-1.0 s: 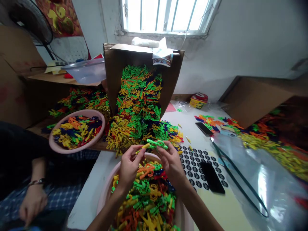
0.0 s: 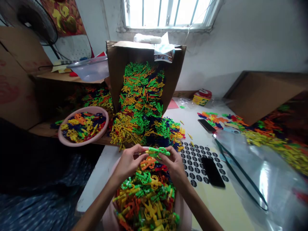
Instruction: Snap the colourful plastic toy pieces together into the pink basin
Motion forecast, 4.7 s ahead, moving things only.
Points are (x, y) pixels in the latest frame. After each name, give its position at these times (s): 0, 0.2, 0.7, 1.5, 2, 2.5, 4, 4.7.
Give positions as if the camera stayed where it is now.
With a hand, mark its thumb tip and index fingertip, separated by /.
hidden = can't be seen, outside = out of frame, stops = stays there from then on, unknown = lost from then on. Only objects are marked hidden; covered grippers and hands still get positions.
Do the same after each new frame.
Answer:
yellow plastic toy launcher: hidden hidden hidden (150, 131) (151, 140) (153, 151) hidden hidden
yellow plastic toy dart: hidden hidden hidden (131, 133) (137, 142) (139, 154) hidden hidden
dark blue plastic toy launcher: hidden hidden hidden hidden hidden hidden (152, 132) (154, 145)
yellow plastic toy dart: hidden hidden hidden hidden hidden hidden (140, 134) (143, 145)
left hand: (149, 154)/(149, 152) (149, 157)/(149, 156) (134, 145)/(138, 142) (133, 132)/(134, 133) (143, 140)/(142, 140) (148, 154)/(146, 155) (140, 134)/(141, 134) (145, 145)/(145, 147)
right hand: (160, 153)/(164, 153) (162, 154)/(162, 151) (149, 170)/(145, 163) (150, 133)/(149, 134) (149, 138)/(149, 137) (152, 153)/(150, 151) (154, 131)/(153, 130) (155, 148)/(154, 145)

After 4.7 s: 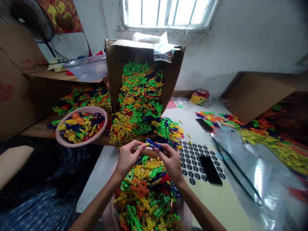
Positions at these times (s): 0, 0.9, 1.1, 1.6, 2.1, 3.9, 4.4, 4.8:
yellow plastic toy launcher: hidden hidden (156, 125) (160, 144) (165, 156) hidden hidden hidden
yellow plastic toy dart: hidden hidden hidden (147, 143) (155, 155) hidden hidden hidden
yellow plastic toy dart: hidden hidden hidden hidden hidden (139, 134) (141, 137) (140, 140)
left hand: (145, 146)/(145, 147) (135, 141)/(139, 140) (137, 139)/(139, 139) (147, 143)/(147, 142) (158, 157)/(158, 156) (141, 136)/(139, 136) (144, 138)/(142, 137) (143, 136)/(143, 138)
right hand: (155, 149)/(154, 145) (155, 131)/(154, 130) (156, 124)/(154, 125) (157, 146)/(158, 149) (163, 159)/(162, 158) (158, 125)/(158, 126) (154, 125)/(153, 127) unknown

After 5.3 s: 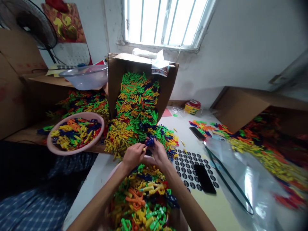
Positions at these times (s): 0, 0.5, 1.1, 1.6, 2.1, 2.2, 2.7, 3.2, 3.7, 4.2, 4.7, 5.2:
dark blue plastic toy launcher: (151, 142) (152, 143) (148, 140) (154, 148) (159, 158) (158, 161) hidden hidden hidden hidden hidden hidden
yellow plastic toy dart: (144, 149) (147, 148) (136, 143) (145, 146) (149, 155) (147, 157) hidden hidden hidden hidden hidden hidden
dark blue plastic toy launcher: hidden hidden hidden hidden hidden hidden hidden hidden (151, 152) (152, 163) (152, 165) (153, 177)
yellow plastic toy dart: hidden hidden hidden hidden hidden hidden hidden hidden (136, 145) (143, 163) (139, 166) hidden
left hand: (148, 149)/(149, 149) (149, 145)/(150, 144) (141, 137)/(140, 135) (147, 147)/(149, 143) (154, 156)/(149, 155) (153, 158)/(148, 157) (134, 149)/(134, 150) unknown
right hand: (153, 137)/(151, 139) (154, 142)/(153, 145) (154, 148)/(155, 154) (156, 151)/(155, 151) (159, 162)/(156, 158) (158, 166)/(155, 162) (158, 164)/(156, 165) (147, 150)/(146, 147) (153, 150)/(150, 152) (156, 166)/(150, 160) (152, 172)/(150, 167) (156, 182)/(151, 178)

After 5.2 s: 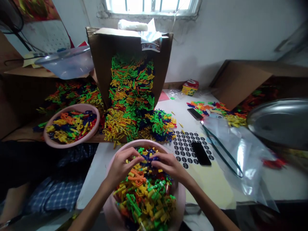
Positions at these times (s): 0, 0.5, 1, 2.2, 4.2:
left hand: (141, 156)/(140, 158) (127, 138)/(129, 136) (120, 141)/(123, 139) (145, 140)/(142, 145) unknown
right hand: (153, 162)/(149, 159) (163, 139)/(159, 133) (166, 123)/(162, 127) (155, 148)/(155, 142) (163, 139)/(164, 137)

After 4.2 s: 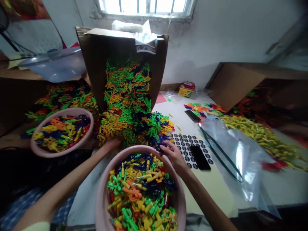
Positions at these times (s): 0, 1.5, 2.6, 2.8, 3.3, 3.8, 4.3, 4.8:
dark blue plastic toy launcher: (163, 142) (150, 154) hidden hidden hidden hidden hidden hidden
green plastic toy launcher: hidden hidden hidden hidden (151, 137) (149, 150) (147, 156) (147, 165)
yellow plastic toy dart: hidden hidden hidden hidden (119, 145) (138, 152) (134, 158) (136, 169)
right hand: (161, 146)/(161, 143) (152, 159)/(150, 153) (157, 143)/(158, 137) (157, 142)/(157, 138) (156, 140)/(157, 139) (151, 154)/(148, 151) (149, 162)/(147, 156) (151, 170)/(148, 168)

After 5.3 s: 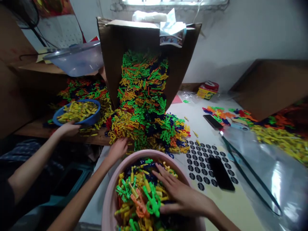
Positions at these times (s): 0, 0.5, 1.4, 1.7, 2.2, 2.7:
green plastic toy launcher: hidden hidden (155, 148) (155, 150) (155, 156) (161, 180)
yellow plastic toy dart: hidden hidden (144, 145) (145, 147) (147, 153) hidden
yellow plastic toy dart: hidden hidden (126, 147) (126, 153) (131, 165) (126, 162)
left hand: (127, 145)/(130, 143) (126, 144)/(127, 142) (140, 140)/(139, 140) (139, 142)/(136, 146) (142, 151)/(140, 151) (136, 157)/(135, 154)
right hand: (166, 211)/(155, 171) (143, 141)/(146, 141) (152, 152)/(153, 156) (152, 155)/(152, 155) (154, 160)/(152, 155) (162, 176)/(158, 175)

